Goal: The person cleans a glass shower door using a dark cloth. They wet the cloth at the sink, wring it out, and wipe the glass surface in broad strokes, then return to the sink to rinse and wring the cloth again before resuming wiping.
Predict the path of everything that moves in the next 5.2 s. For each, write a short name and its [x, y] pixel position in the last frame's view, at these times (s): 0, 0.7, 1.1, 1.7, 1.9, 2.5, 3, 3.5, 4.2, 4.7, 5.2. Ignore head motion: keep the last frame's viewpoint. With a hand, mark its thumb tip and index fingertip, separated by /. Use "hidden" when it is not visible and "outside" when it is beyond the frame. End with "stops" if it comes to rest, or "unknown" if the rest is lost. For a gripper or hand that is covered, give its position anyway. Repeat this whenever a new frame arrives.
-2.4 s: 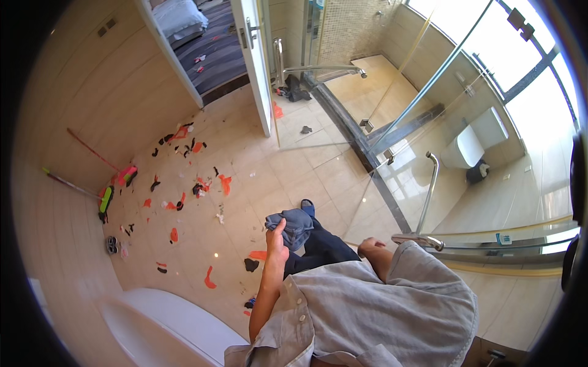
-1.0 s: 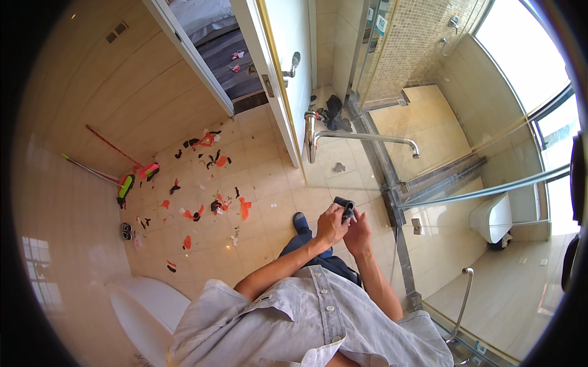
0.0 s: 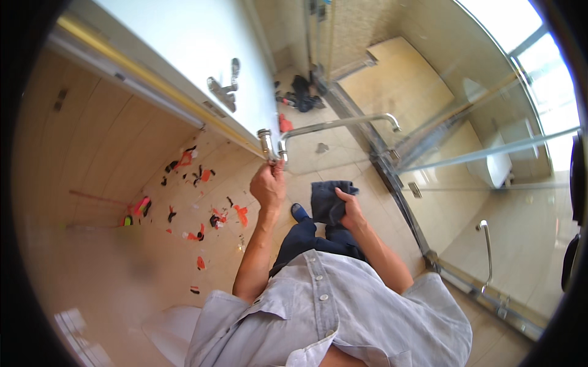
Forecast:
dark grey cloth: [330, 201] [300, 107] [281, 84] [314, 45] [314, 40] [321, 22] [324, 21] [327, 22] [339, 24] [341, 26] outside
glass shower door with chrome handle: [342, 119] [334, 92] [346, 74] [374, 51] [383, 55] [381, 51] [381, 51] [381, 54] [400, 65] [407, 62] [416, 56]
white door with metal handle: [216, 50] [216, 50] [216, 50] [224, 28] [184, 39] [166, 39] [196, 5] [192, 10] outside stops
left hand: [282, 159]/[275, 167] [272, 119]/[271, 121] [271, 103]/[264, 92] [285, 100]/[281, 93] [290, 95]/[286, 88] [278, 68]/[270, 68] [212, 81]/[223, 68] [177, 109]/[183, 106] [242, 82]/[246, 85] outside/[328, 4] outside
right hand: [335, 189]/[327, 188] [303, 102]/[304, 98] [271, 69]/[284, 68] [303, 24]/[312, 30] [307, 16]/[317, 20] [316, 3]/[326, 8] outside/[330, 3] [325, 3]/[334, 7] [342, 8]/[348, 13] [345, 10]/[352, 16] outside/[469, 7]

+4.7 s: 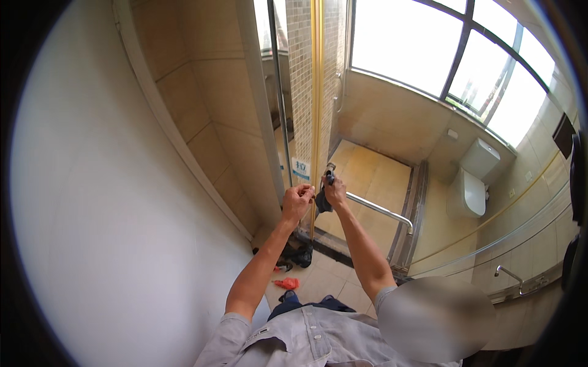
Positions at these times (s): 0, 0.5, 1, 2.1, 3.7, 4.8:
dark grey cloth: [323, 197] [458, 156] [461, 67] [413, 29] [451, 353] hidden
left hand: [312, 186]/[312, 187] [356, 105]/[354, 95] [371, 76]/[372, 67] [359, 81]/[363, 81] [452, 323]/[450, 323] unknown
right hand: [322, 177]/[329, 179] [470, 157]/[472, 155] [411, 56]/[454, 39] [387, 33]/[395, 8] [456, 361]/[460, 356] unknown

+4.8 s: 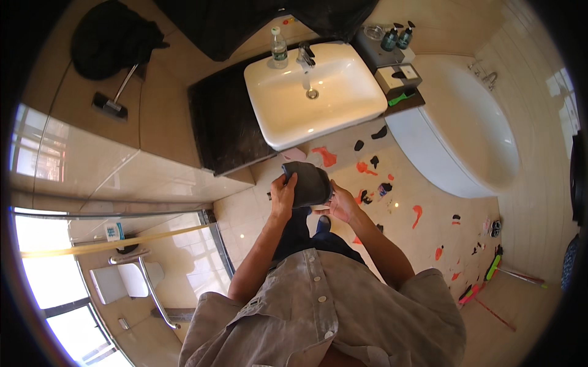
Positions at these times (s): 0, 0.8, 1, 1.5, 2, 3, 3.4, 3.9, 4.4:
dark grey cloth: [308, 183] [315, 88] [315, 88] [315, 100] [312, 104] [311, 107] [311, 105] [308, 107] [305, 107]
left hand: [295, 174]/[299, 175] [305, 109]/[305, 112] [314, 104]/[314, 107] [305, 105]/[303, 109] [310, 106]/[305, 108] [306, 110]/[299, 111] [308, 113]/[301, 114] [307, 113]/[300, 113] [307, 115]/[306, 116]
right hand: [331, 180]/[318, 184] [324, 68]/[319, 75] [315, 58]/[311, 69] [315, 108]/[318, 94] [307, 97]/[307, 100] [314, 101]/[318, 98] [315, 110]/[312, 104] [310, 103]/[310, 95] [309, 104]/[310, 107]

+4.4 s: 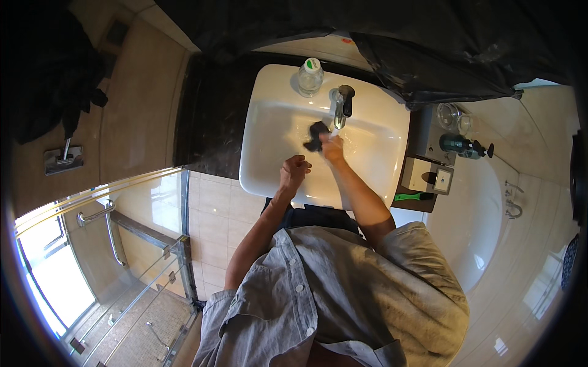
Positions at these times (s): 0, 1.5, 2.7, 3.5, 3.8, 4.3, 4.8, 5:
dark grey cloth: [317, 136] [329, 140] [313, 138] [337, 134] [317, 140] [328, 146] [314, 142] [330, 139]
left hand: [305, 163]/[305, 158] [306, 162]/[305, 157] [335, 176]/[334, 171] [312, 168]/[312, 164] [312, 169]/[311, 164] [310, 170]/[309, 165] [306, 172]/[305, 169] [304, 171]/[303, 166]
right hand: [322, 136]/[322, 140] [329, 144]/[334, 141] [316, 147]/[317, 139] [328, 142]/[340, 131] [322, 149]/[323, 137] [328, 131]/[327, 130] [305, 151]/[310, 135] [320, 146]/[324, 134]

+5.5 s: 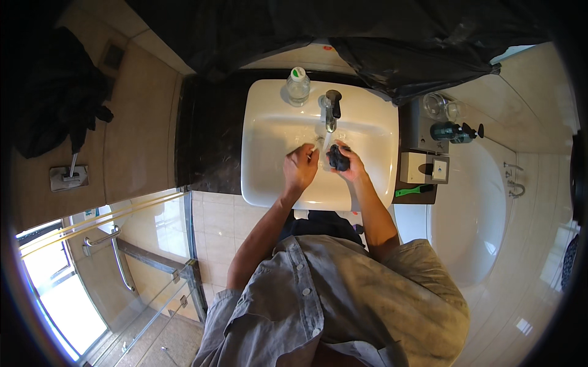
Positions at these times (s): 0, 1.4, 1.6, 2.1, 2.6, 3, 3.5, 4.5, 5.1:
dark grey cloth: [339, 157] [343, 163] [336, 163] [338, 165] [325, 157] [297, 162] [260, 180] [302, 112] [303, 129]
left hand: [317, 150]/[312, 147] [304, 166]/[305, 172] [302, 167]/[303, 174] [293, 175]/[295, 179] [285, 184]/[288, 186] [280, 184]/[283, 185] [243, 226]/[246, 220] [233, 259]/[235, 255] [254, 231]/[253, 225]
right hand: [340, 146]/[335, 144] [337, 146]/[337, 152] [329, 151]/[330, 151] [330, 150]/[332, 158] [315, 155]/[320, 144] [293, 151]/[283, 143] [258, 163]/[247, 167] [289, 112]/[289, 113] [294, 127]/[301, 129]

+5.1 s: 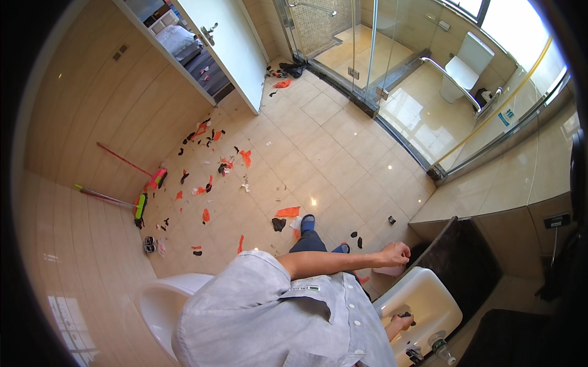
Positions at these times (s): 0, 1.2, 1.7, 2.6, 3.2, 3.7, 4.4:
dark grey cloth: [407, 319] [253, 156] [217, 148] [225, 76] [224, 64] [226, 52] [243, 35]
left hand: [406, 261]/[407, 259] [239, 162]/[237, 143] [211, 148]/[209, 134] [207, 74]/[216, 69] [210, 60]/[218, 58] [217, 62]/[219, 64] [250, 55]/[249, 51]
right hand: [413, 316]/[408, 318] [277, 157]/[280, 146] [219, 141]/[223, 129] [242, 84]/[247, 72] [229, 61]/[233, 59] [228, 45]/[236, 41] [246, 29]/[255, 25]

